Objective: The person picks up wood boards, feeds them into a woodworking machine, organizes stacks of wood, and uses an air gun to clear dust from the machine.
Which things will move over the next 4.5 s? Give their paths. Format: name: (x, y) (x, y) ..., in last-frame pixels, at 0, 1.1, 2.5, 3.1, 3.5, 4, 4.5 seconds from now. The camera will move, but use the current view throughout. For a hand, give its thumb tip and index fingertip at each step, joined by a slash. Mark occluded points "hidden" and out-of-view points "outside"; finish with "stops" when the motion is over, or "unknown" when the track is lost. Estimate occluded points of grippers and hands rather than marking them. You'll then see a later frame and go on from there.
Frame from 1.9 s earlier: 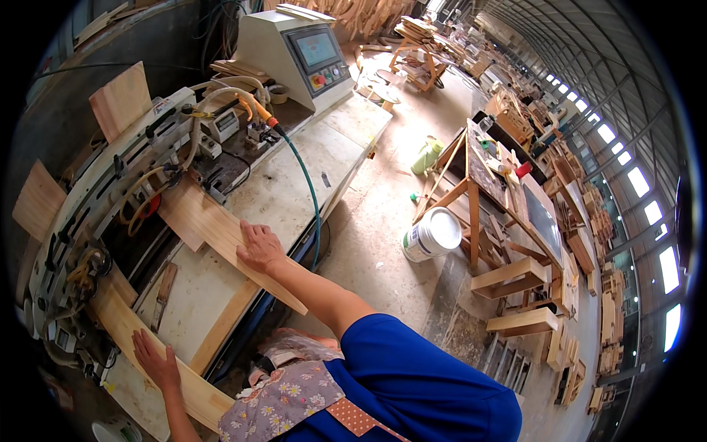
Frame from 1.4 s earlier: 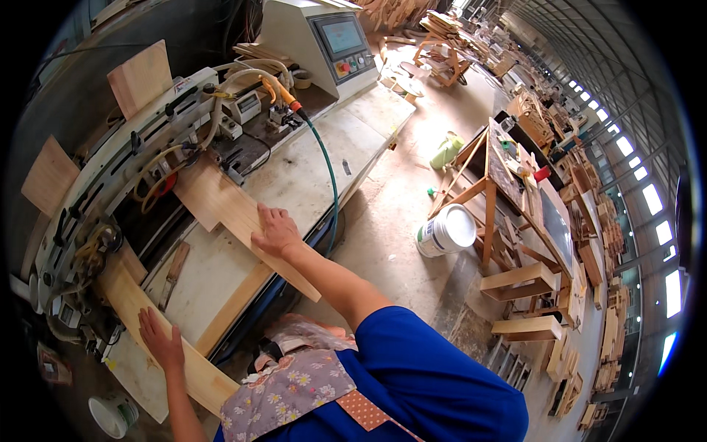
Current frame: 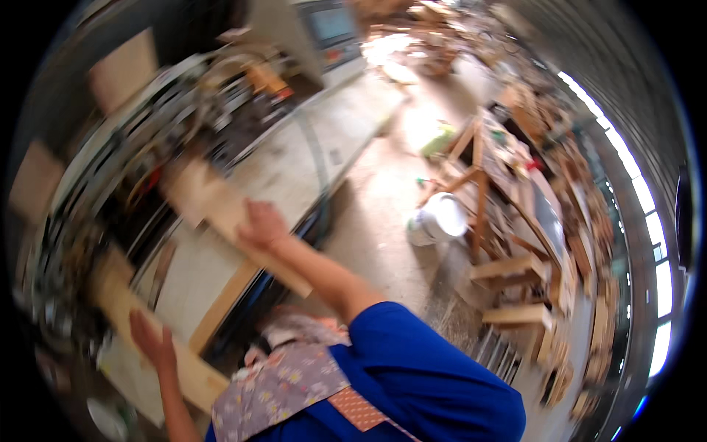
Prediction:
orange air gun: (267, 80) (267, 80) outside (341, 188) (385, 187) (382, 184) (416, 272)
wooden-handled scraper: (160, 274) (160, 274) (160, 274) (160, 274) (171, 262) (185, 267) (186, 264)
left hand: (167, 323)/(139, 307) (174, 318)/(145, 299) (171, 320)/(141, 304) (173, 309)/(154, 286) (173, 282)/(169, 271) (183, 285)/(177, 269) (194, 283)/(175, 267)
right hand: (246, 225)/(256, 197) (258, 219)/(266, 188) (353, 12)/(311, 13) (338, 202)/(349, 211) (378, 199)/(386, 210) (378, 194)/(378, 204) (411, 268)/(409, 279)

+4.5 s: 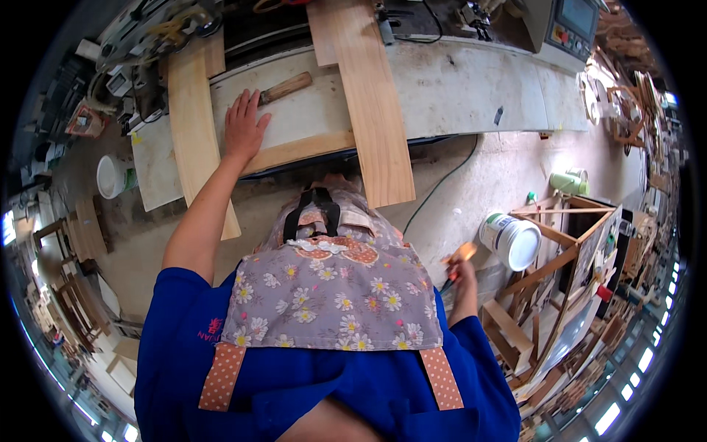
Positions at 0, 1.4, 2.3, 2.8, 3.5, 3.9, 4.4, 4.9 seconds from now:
orange air gun: (462, 256) (459, 207) (414, 195) (526, 174) outside outside stops
left hand: (267, 116)/(257, 92) (263, 116)/(252, 94) (263, 116)/(252, 95) (267, 122)/(247, 106) (264, 126)/(240, 113) (273, 120)/(248, 106) (255, 124)/(236, 106) (120, 146)/(126, 150)
right hand: (462, 250)/(452, 257) (457, 199)/(450, 215) (403, 198)/(409, 215) (521, 172)/(507, 176) outside outside unknown

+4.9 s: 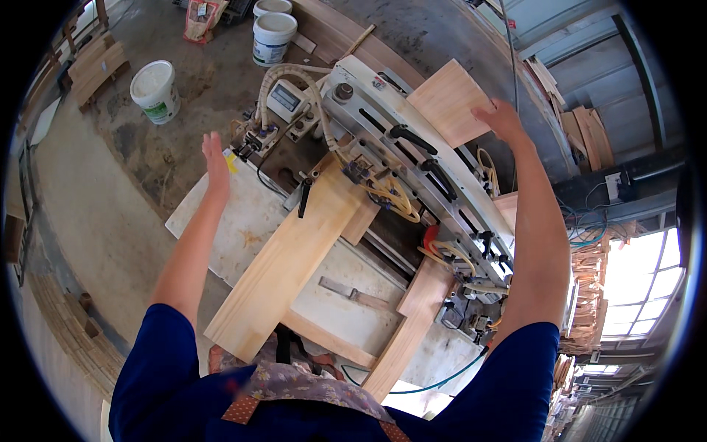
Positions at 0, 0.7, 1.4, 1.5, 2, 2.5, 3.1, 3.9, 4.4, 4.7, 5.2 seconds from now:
long pale yellow board: (287, 256) (287, 256) (287, 256) (287, 256) (287, 256) (287, 256) (258, 289) (438, 352) (433, 381) (456, 377) (430, 345)
short wide dovetailed board: (446, 99) (468, 84) (373, 95) (314, 96) (354, 178) (417, 341) (414, 366) (422, 356) (473, 405) (482, 410) (468, 372)
narrow wood strip: (470, 128) (495, 119) (482, 159) (477, 139) (460, 174) (448, 158) stops
left hand: (215, 135)/(207, 135) (225, 124)/(221, 122) (307, 122)/(313, 116) (253, 130)/(263, 123) (291, 228)/(295, 213) (368, 358)/(382, 330) (233, 342)/(233, 294) (404, 386)/(406, 389) (384, 340)/(380, 343) (322, 335)/(328, 336) (295, 331)/(307, 337)
right hand: (473, 113)/(482, 102) (522, 88)/(526, 86) (574, 165)/(564, 165) (547, 175)/(539, 175) (486, 204)/(502, 201) (418, 348)/(417, 333) (424, 376)/(419, 361) (429, 369)/(418, 343) (473, 414)/(472, 408) (484, 408)/(482, 405) (467, 376)/(464, 375)

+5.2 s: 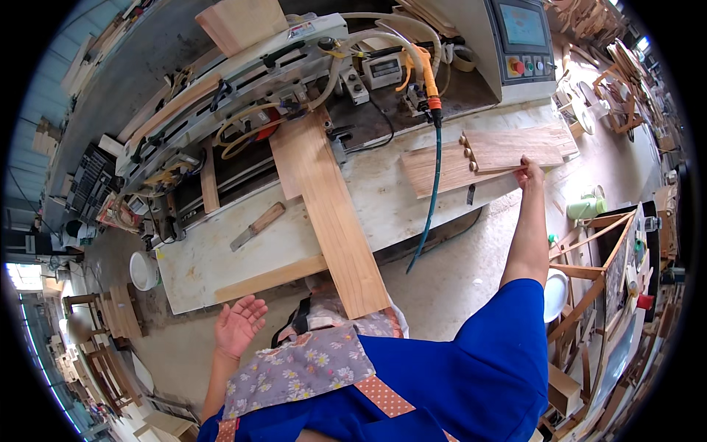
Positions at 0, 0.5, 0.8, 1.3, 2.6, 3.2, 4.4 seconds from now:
long tan board: (335, 221) (335, 221) (335, 221) (335, 221) (335, 221) (335, 221) (364, 209)
short wide dovetailed board: (249, 20) (249, 20) (249, 20) (253, 21) (316, 86) (389, 212) (183, 280)
narrow pinkish wood strip: (214, 32) (214, 32) (214, 32) (226, 41) (190, 25) (286, 37) (275, 38)
left hand: (225, 304)/(251, 298) (231, 263)/(239, 252) (152, 118)/(154, 95) (231, 22)/(228, 15) (135, 30)/(141, 31) (242, 50)/(238, 55) (163, 288)/(172, 278)
right hand: (523, 152)/(521, 154) (417, 185)/(416, 172) (405, 171)/(423, 163) (418, 125)/(431, 131) (313, 84)/(321, 74) (386, 241)/(398, 212) (371, 214)/(378, 221)

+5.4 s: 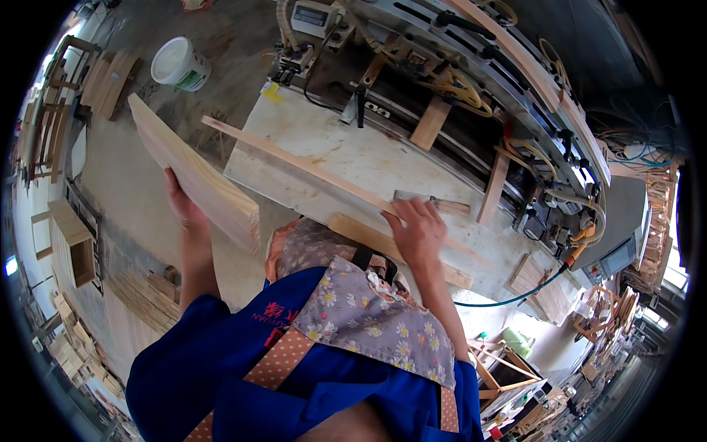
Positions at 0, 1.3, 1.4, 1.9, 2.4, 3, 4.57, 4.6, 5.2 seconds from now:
orange air gun: (581, 240) (581, 240) (581, 240) (582, 236) (624, 243) (544, 266) (543, 19) (531, 13) (594, 114)
short wide dovetailed board: (193, 177) (280, 159) stops
narrow pale wood strip: (431, 123) (434, 120) (434, 114) (448, 185) stops
narrow pinkish wood strip: (494, 188) (493, 196) (490, 208) stops
left hand: (166, 173)/(183, 153) (421, 145)/(413, 112) (418, 141)/(417, 109) (413, 203)/(413, 162) (456, 214)/(480, 189) (458, 215)/(481, 195) (433, 141)/(432, 122) (433, 141)/(432, 122) (429, 137)/(426, 120)
right hand: (390, 214)/(397, 209) (458, 237)/(480, 226) (469, 248)/(493, 239) (578, 241)/(572, 247) (614, 266)/(611, 241) (525, 271)/(525, 272) (552, 39)/(562, 54) (540, 32)/(551, 47) (599, 130)/(611, 138)

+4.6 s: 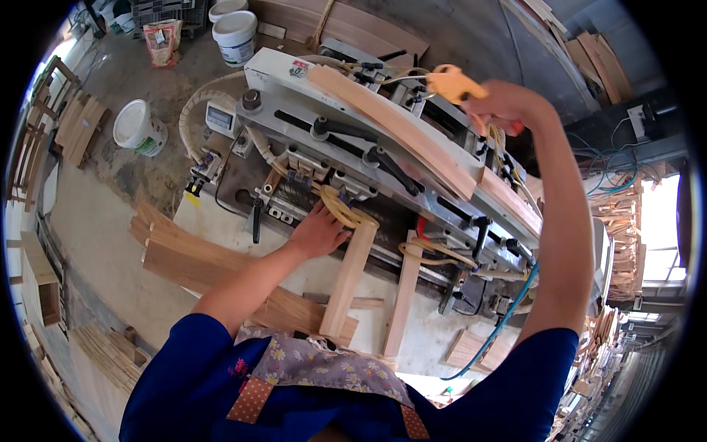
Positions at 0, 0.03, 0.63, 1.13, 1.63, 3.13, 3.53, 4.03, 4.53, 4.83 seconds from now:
orange air gun: (455, 86) (441, 83) (530, 175) (594, 266) (552, 350) (529, 306) stops
short wide dovetailed board: (193, 260) (193, 260) (193, 260) (193, 260) (193, 260) (254, 218) (402, 155) (486, 45) (420, 76) (408, 70)
left hand: (347, 234)/(347, 213) (346, 235)/(347, 214) (342, 231)/(340, 212) (344, 228)/(346, 204) (339, 216)/(346, 190) (266, 281)/(212, 252) (313, 246)/(289, 165) (445, 38)/(451, 20) (386, 95)/(395, 79) (394, 83)/(400, 67)
right hand: (467, 108)/(480, 124) (453, 102)/(467, 117) (536, 191)/(550, 196) (584, 275)/(575, 284) (541, 351)/(534, 354) (274, 297)/(276, 255) (385, 272)/(397, 233) (492, 70)/(495, 60) (420, 98)/(423, 100) (409, 94)/(414, 93)

